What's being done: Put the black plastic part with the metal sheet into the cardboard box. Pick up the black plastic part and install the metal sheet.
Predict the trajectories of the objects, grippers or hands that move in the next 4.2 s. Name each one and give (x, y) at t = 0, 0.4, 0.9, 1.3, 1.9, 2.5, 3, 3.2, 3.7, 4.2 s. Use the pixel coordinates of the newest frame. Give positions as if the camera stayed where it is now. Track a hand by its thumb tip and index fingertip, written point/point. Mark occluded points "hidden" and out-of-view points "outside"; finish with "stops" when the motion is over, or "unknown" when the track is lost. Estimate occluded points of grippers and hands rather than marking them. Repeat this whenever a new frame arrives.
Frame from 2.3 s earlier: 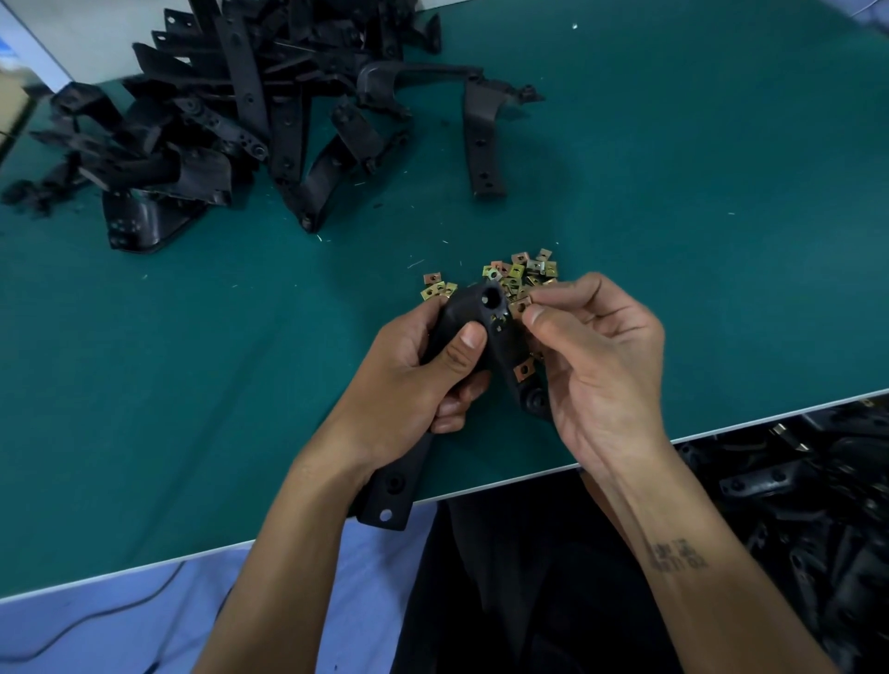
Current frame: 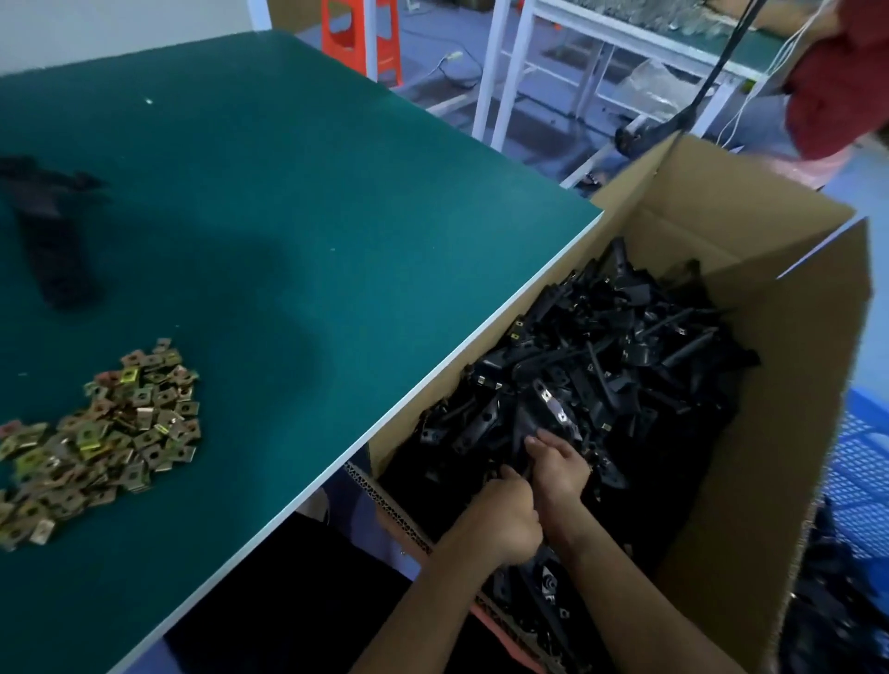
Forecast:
black plastic bracket: (49, 229) (49, 229) (49, 229) (52, 202) (36, 268) outside outside (36, 530) (20, 534) (11, 532)
brass metal clip: hidden hidden hidden hidden hidden hidden hidden hidden (153, 349) (167, 337)

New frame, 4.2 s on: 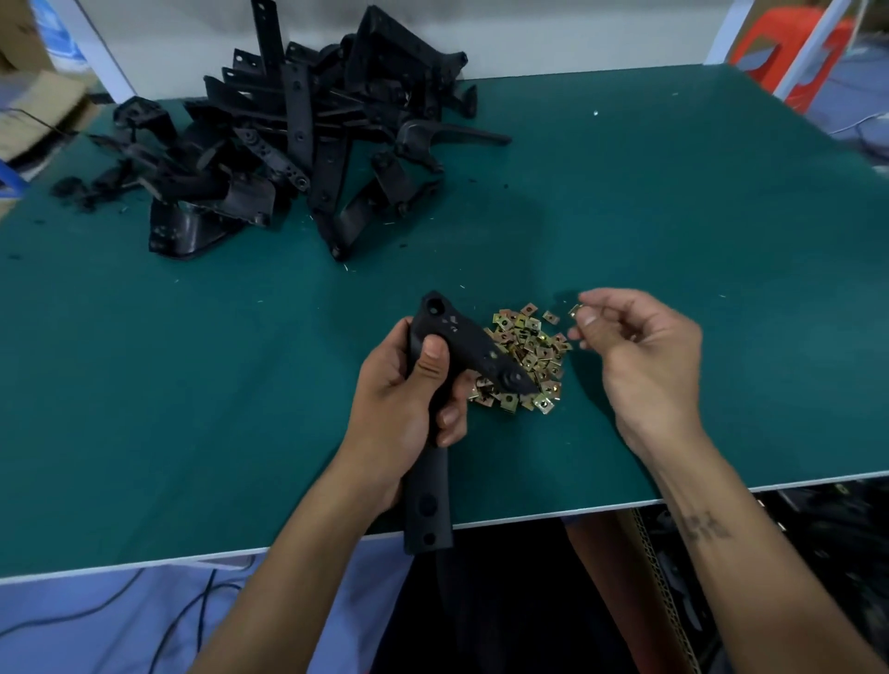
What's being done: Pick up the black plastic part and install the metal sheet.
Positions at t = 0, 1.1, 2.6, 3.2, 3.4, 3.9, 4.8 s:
black plastic bracket: (436, 389) (428, 248) (429, 251) (427, 236) (423, 237) (426, 237) (432, 250)
brass metal clip: (575, 311) (487, 188) (482, 204) (471, 198) (463, 210) (468, 213) (474, 227)
brass metal clip: hidden (525, 295) (525, 295) (525, 295) (525, 295) (525, 295) (496, 255)
left hand: (446, 330)/(452, 351) (437, 183)/(439, 198) (450, 204)/(446, 204) (446, 194)/(450, 195) (441, 201)/(444, 200) (450, 201)/(453, 204) (455, 205)/(460, 216)
right hand: (580, 313)/(580, 298) (491, 206)/(481, 183) (482, 208)/(480, 183) (481, 196)/(479, 197) (486, 168)/(462, 206) (529, 299)/(526, 287) (497, 280)/(486, 254)

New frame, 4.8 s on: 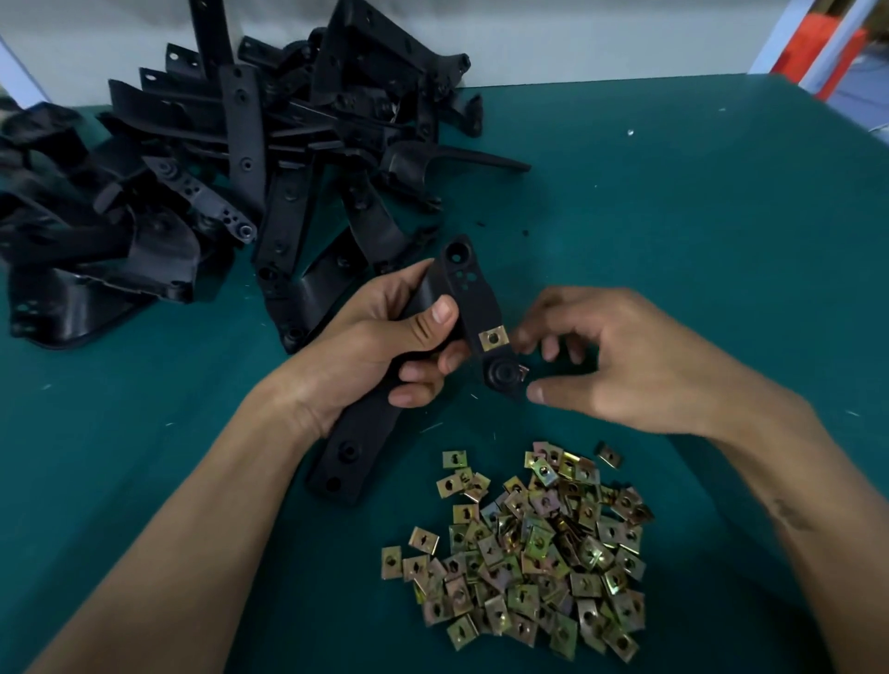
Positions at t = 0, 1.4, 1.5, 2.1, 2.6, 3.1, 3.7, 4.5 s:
black plastic bracket: (424, 327) (451, 345) (449, 343) (449, 342) (446, 340) (452, 374) (465, 399) (737, 330)
brass metal clip: (493, 338) (513, 381) (513, 374) (513, 375) (513, 374) (509, 428) (509, 461) (877, 219)
brass metal clip: (525, 370) (517, 305) (514, 301) (515, 301) (498, 307) (502, 352) (509, 383) (784, 151)
left hand: (464, 307)/(469, 313) (484, 336)/(497, 345) (482, 331)/(496, 342) (482, 331)/(504, 336) (482, 331)/(501, 341) (489, 376)/(507, 380) (500, 409)/(516, 425) (695, 224)/(798, 243)
right hand: (522, 392)/(509, 366) (520, 305)/(522, 267) (520, 304)/(524, 271) (525, 288)/(541, 272) (519, 300)/(534, 280) (524, 361)/(452, 362) (551, 412)/(498, 417) (691, 435)/(736, 342)

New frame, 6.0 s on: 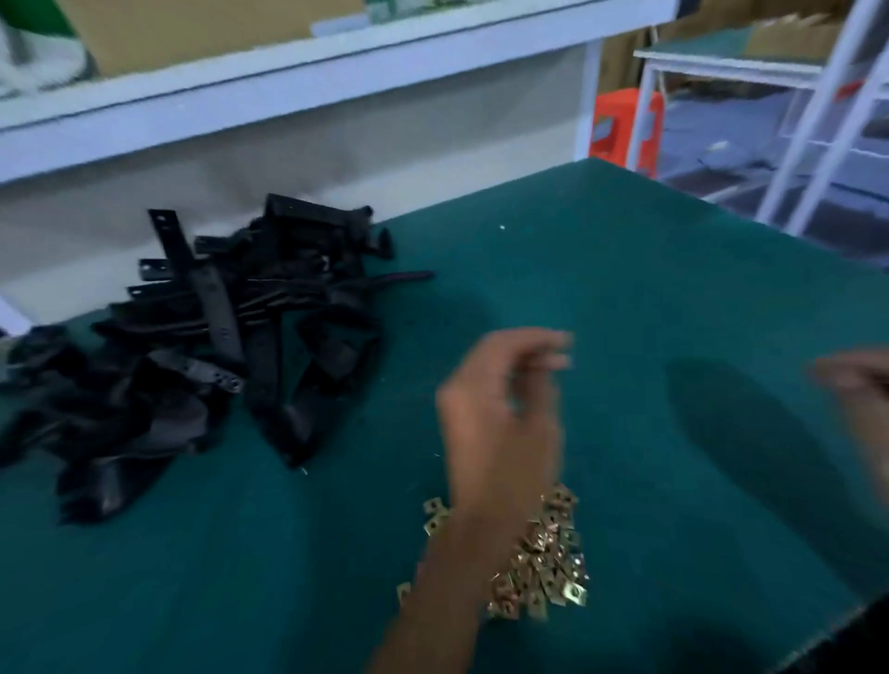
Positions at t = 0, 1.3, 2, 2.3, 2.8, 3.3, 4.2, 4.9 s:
black plastic bracket: (361, 289) (327, 391) (369, 407) (365, 406) (341, 399) (345, 397) (348, 394) (341, 398)
brass metal clip: hidden hidden (424, 499) (435, 448) (455, 356) (408, 352) (406, 355) (399, 362)
left hand: (527, 366)/(558, 344) (323, 366)/(340, 349) (360, 365)/(392, 367) (356, 364)/(383, 366) (359, 361)/(357, 384) (370, 366)/(361, 386) (373, 368)/(371, 385) (369, 370)/(371, 388)
right hand: (772, 382)/(755, 367) (387, 422)/(366, 452) (419, 497)/(404, 490) (419, 498)/(419, 504) (455, 353)/(438, 358) (408, 348)/(398, 341) (434, 335)/(417, 358) (418, 367)/(411, 366)

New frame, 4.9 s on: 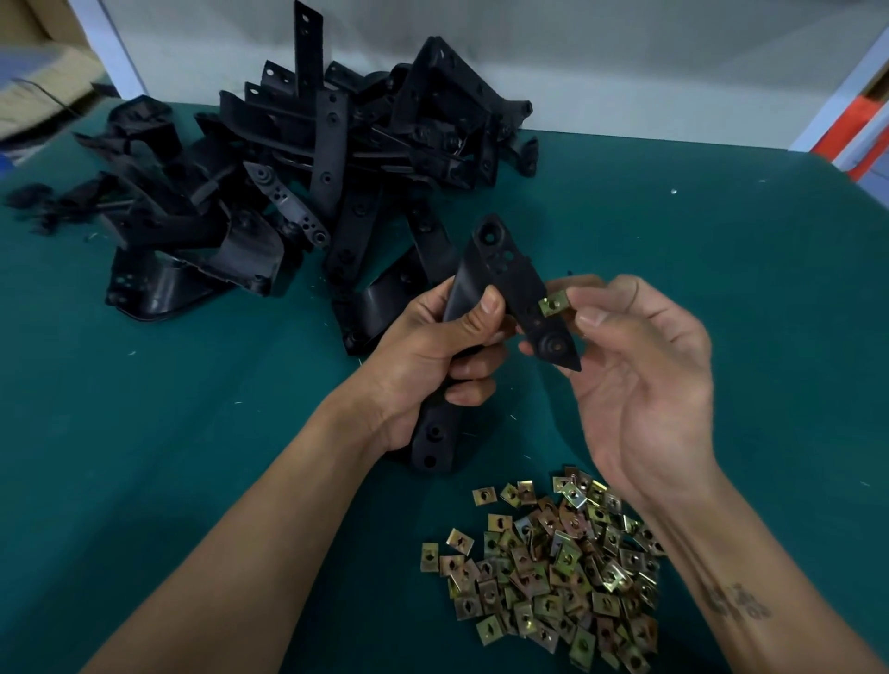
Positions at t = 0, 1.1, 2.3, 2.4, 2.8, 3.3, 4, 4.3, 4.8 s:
black plastic bracket: (469, 313) (460, 312) (497, 347) (497, 340) (499, 339) (501, 341) stops
brass metal clip: (553, 303) (536, 291) (580, 372) (579, 362) stops
brass metal clip: hidden hidden (593, 277) (590, 279) (581, 288) (563, 299) (584, 293) stops
left hand: (505, 295)/(501, 318) (487, 273)/(486, 291) (539, 338)/(545, 362) (536, 332)/(542, 356) (539, 328)/(530, 351) (537, 328)/(521, 354) (537, 329)/(524, 356) (540, 330)/(531, 354) (543, 331)/(543, 356)
right hand: (573, 321)/(568, 315) (471, 509)/(470, 466) (598, 290)/(601, 280) (602, 290)/(607, 285) (597, 288)/(596, 291) (569, 298)/(587, 298) (591, 291)/(587, 301) (593, 291)/(591, 304) (597, 282)/(577, 300)

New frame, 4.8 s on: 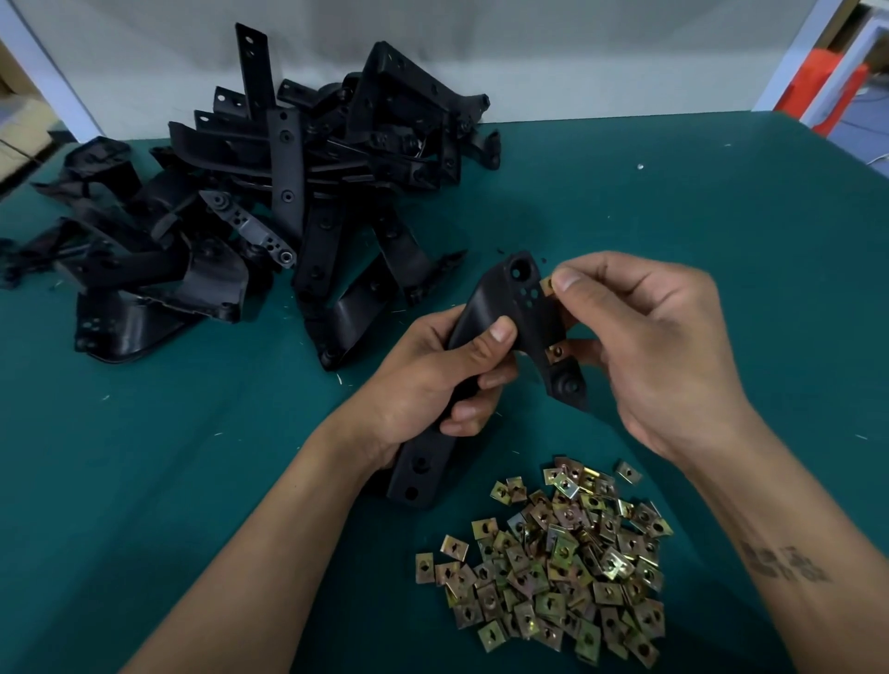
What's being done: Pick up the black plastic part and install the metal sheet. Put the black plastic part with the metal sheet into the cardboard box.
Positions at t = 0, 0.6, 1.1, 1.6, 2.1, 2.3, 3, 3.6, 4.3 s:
black plastic bracket: (476, 345) (482, 346) (479, 346) (469, 345) (472, 348) (470, 348) outside outside hidden
brass metal clip: (557, 352) (563, 359) (559, 353) (555, 346) (724, 450) (816, 506) outside hidden hidden
brass metal clip: (549, 286) (547, 293) (550, 289) (537, 288) (531, 295) (528, 296) outside hidden hidden
left hand: (512, 326)/(517, 351) (517, 332)/(522, 366) (513, 331)/(518, 363) (504, 332)/(493, 360) (510, 333)/(495, 364) (509, 330)/(492, 364) outside outside (445, 340)/(458, 302)
right hand: (559, 270)/(540, 291) (564, 279)/(542, 303) (546, 301)/(541, 333) (501, 306)/(535, 321) (511, 306)/(536, 326) (514, 304)/(536, 317) outside outside (513, 319)/(485, 302)

